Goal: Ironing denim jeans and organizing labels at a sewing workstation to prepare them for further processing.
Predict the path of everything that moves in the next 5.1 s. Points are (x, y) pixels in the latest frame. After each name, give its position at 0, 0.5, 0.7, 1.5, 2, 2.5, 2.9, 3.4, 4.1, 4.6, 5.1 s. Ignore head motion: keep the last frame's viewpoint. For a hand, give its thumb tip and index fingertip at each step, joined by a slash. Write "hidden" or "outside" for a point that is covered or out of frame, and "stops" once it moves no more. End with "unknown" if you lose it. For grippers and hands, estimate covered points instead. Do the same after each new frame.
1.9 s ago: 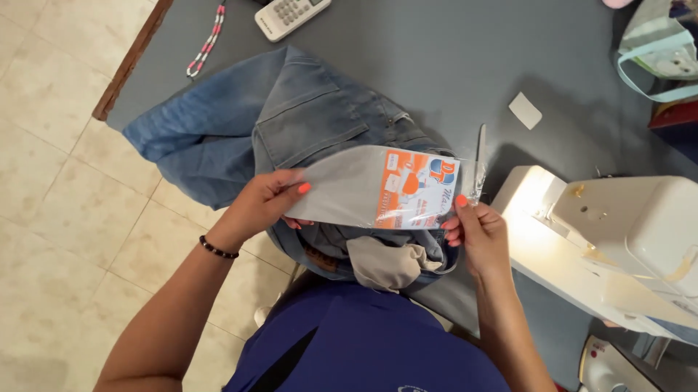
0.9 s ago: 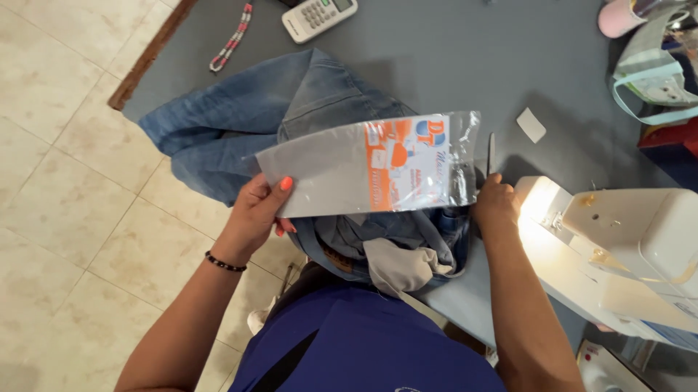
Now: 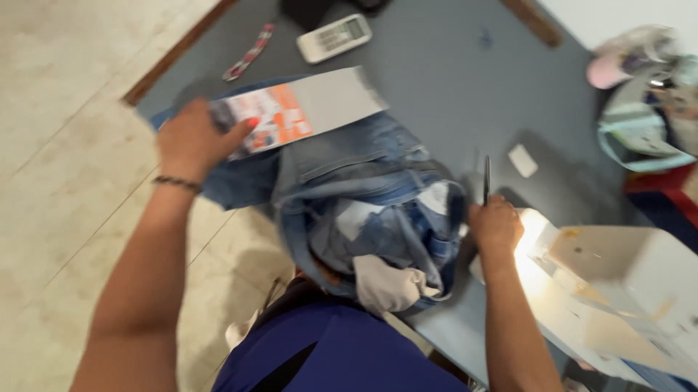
plastic patch packet with orange label: (297, 111) (297, 108) (311, 104) (322, 129) (332, 278) (345, 271) (351, 275) (374, 268) (355, 270) (344, 267) (331, 262)
metal scissors: (486, 191) (435, 309) (445, 302) (453, 285) (430, 258) (419, 276) (477, 292) (435, 288) (414, 297) (407, 293) (401, 286)
left hand: (255, 123)/(208, 115) (243, 137)/(223, 125) (267, 127)/(244, 122) (276, 148)/(278, 130) (272, 313)/(273, 305) (316, 310)/(307, 294) (291, 314)/(285, 335) (298, 303)/(303, 281) (273, 302)/(276, 280) (264, 301)/(268, 279) (254, 297)/(259, 278)
right hand: (480, 206)/(500, 203) (418, 350)/(413, 338) (448, 336)/(426, 315) (433, 321)/(431, 319) (422, 286)/(430, 286) (416, 307)/(428, 305) (467, 329)/(468, 318) (429, 335)/(437, 318) (412, 346)/(411, 321) (404, 340)/(406, 319) (393, 334)/(407, 318)

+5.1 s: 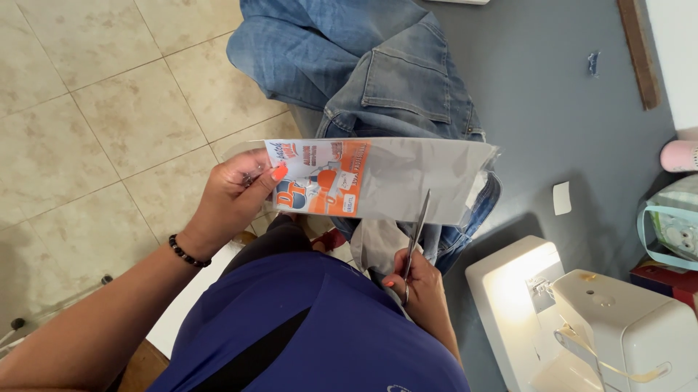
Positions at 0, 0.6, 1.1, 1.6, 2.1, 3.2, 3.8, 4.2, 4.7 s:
plastic patch packet with orange label: (369, 180) (362, 175) (361, 188) (340, 198) (330, 195) (510, 157) (589, 184) stops
metal scissors: (414, 240) (410, 237) (411, 226) (404, 224) (392, 219) (432, 275) (455, 296) (431, 224) (448, 237)
cut piece of grey patch fabric: hidden hidden hidden (421, 199) (421, 199) (421, 199) (417, 222) (446, 157) (405, 204)
left hand: (281, 174)/(292, 160) (277, 169)/(288, 155) (277, 176)/(295, 165) (283, 186)/(290, 178) (280, 190)/(290, 181) (503, 144)/(512, 139) (399, 207)/(413, 205) (412, 169)/(410, 163) (394, 185)/(392, 186)
right hand: (387, 278)/(399, 276) (378, 270)/(395, 278) (378, 260)/(393, 261) (375, 261)/(382, 258) (369, 245)/(375, 255) (397, 293)/(412, 300) (412, 303)/(424, 306) (393, 236)/(407, 233) (409, 244)/(423, 248)

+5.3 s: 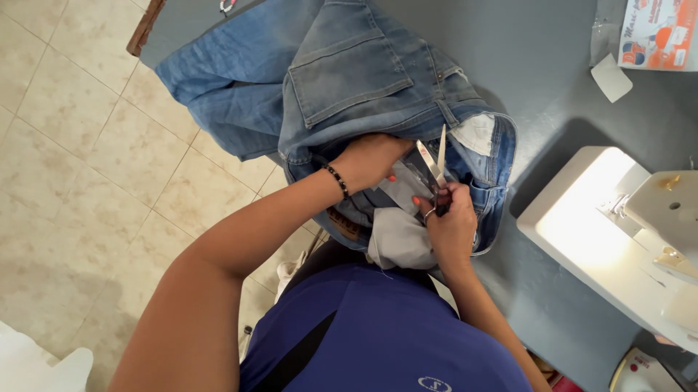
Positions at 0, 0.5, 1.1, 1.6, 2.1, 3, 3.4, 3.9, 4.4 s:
metal scissors: (438, 176) (490, 179) (448, 159) (430, 148) (444, 150) (471, 184) (432, 161) (490, 176) (470, 181)
cut piece of grey patch fabric: (404, 187) (410, 172) (401, 176) (401, 175) (404, 180) (398, 200) (401, 196) (401, 179) (411, 179)
left hand: (404, 186)/(408, 152) (397, 168)/(392, 152) (381, 198)/(377, 169) (386, 197)/(394, 189) (382, 195)/(392, 187) (373, 188)/(379, 175) (375, 201)/(388, 193) (380, 180)/(394, 161) (396, 175)/(406, 139)
right hand: (414, 199)/(445, 191) (434, 187)/(462, 188) (428, 171)/(449, 170) (416, 163)/(436, 158) (423, 171)/(443, 168) (431, 197)/(450, 203) (412, 183)/(433, 184) (450, 183)/(461, 186) (434, 193)/(454, 200)

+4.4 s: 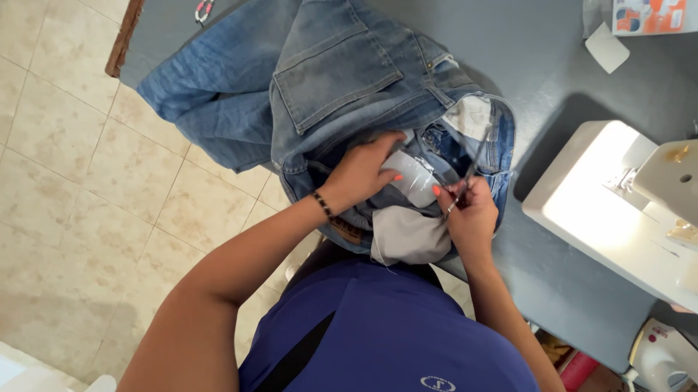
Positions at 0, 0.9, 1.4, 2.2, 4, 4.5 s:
metal scissors: (471, 172) (537, 163) (577, 101) (528, 113) outside (614, 5)
cut piece of grey patch fabric: (411, 179) (429, 171) (468, 126) (433, 144) (385, 184) (415, 175)
left hand: (395, 174)/(402, 136) (402, 171)/(403, 173) (366, 140)/(374, 147) (390, 154)/(399, 134) (369, 177)/(369, 171) (403, 173)/(396, 162)
right hand: (436, 188)/(457, 193) (452, 164)/(482, 174) (482, 113)/(516, 121) (449, 134)/(479, 138) (604, 39)/(628, 28) (450, 194)/(441, 194)

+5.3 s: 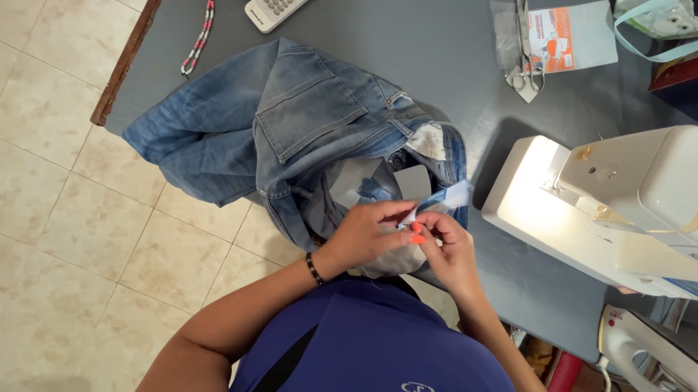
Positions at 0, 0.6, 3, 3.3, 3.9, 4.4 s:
cut piece of grey patch fabric: (412, 182) (412, 182) (406, 182) (418, 196) (381, 263) (391, 194)
white backing paper piece: (438, 203) (394, 163) hidden hidden hidden hidden
left hand: (415, 235)/(412, 202) (396, 179)/(390, 161) (392, 223)/(392, 221) (400, 216)/(407, 207) (361, 255)/(346, 227) (380, 176)/(376, 158)
right hand: (419, 226)/(418, 222) (424, 183)/(418, 171) outside (465, 181)/(454, 175) (395, 254)/(386, 244) (412, 192)/(410, 190)

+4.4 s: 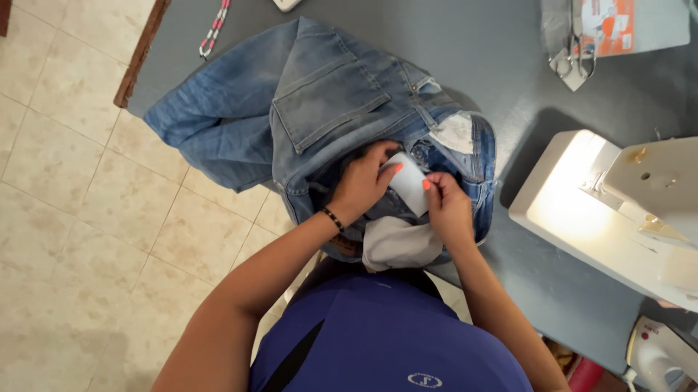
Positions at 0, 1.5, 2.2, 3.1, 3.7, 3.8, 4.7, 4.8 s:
cut piece of grey patch fabric: (408, 183) (432, 173) (389, 180) (394, 181) (395, 181) (396, 181) (408, 188) (413, 178)
left hand: (397, 164)/(394, 144) (399, 177)/(394, 179) (368, 218)/(379, 207) (387, 213)/(401, 192) (381, 212)/(405, 196) (382, 212)/(405, 196) (400, 208)/(399, 185) (398, 196)/(391, 189)
right hand: (432, 181)/(429, 180) (445, 182)/(438, 184) (400, 184)/(412, 179) (414, 190)/(421, 183) (435, 227)/(433, 213) (425, 224)/(419, 213) (415, 200)/(416, 201) (424, 185)/(412, 187)

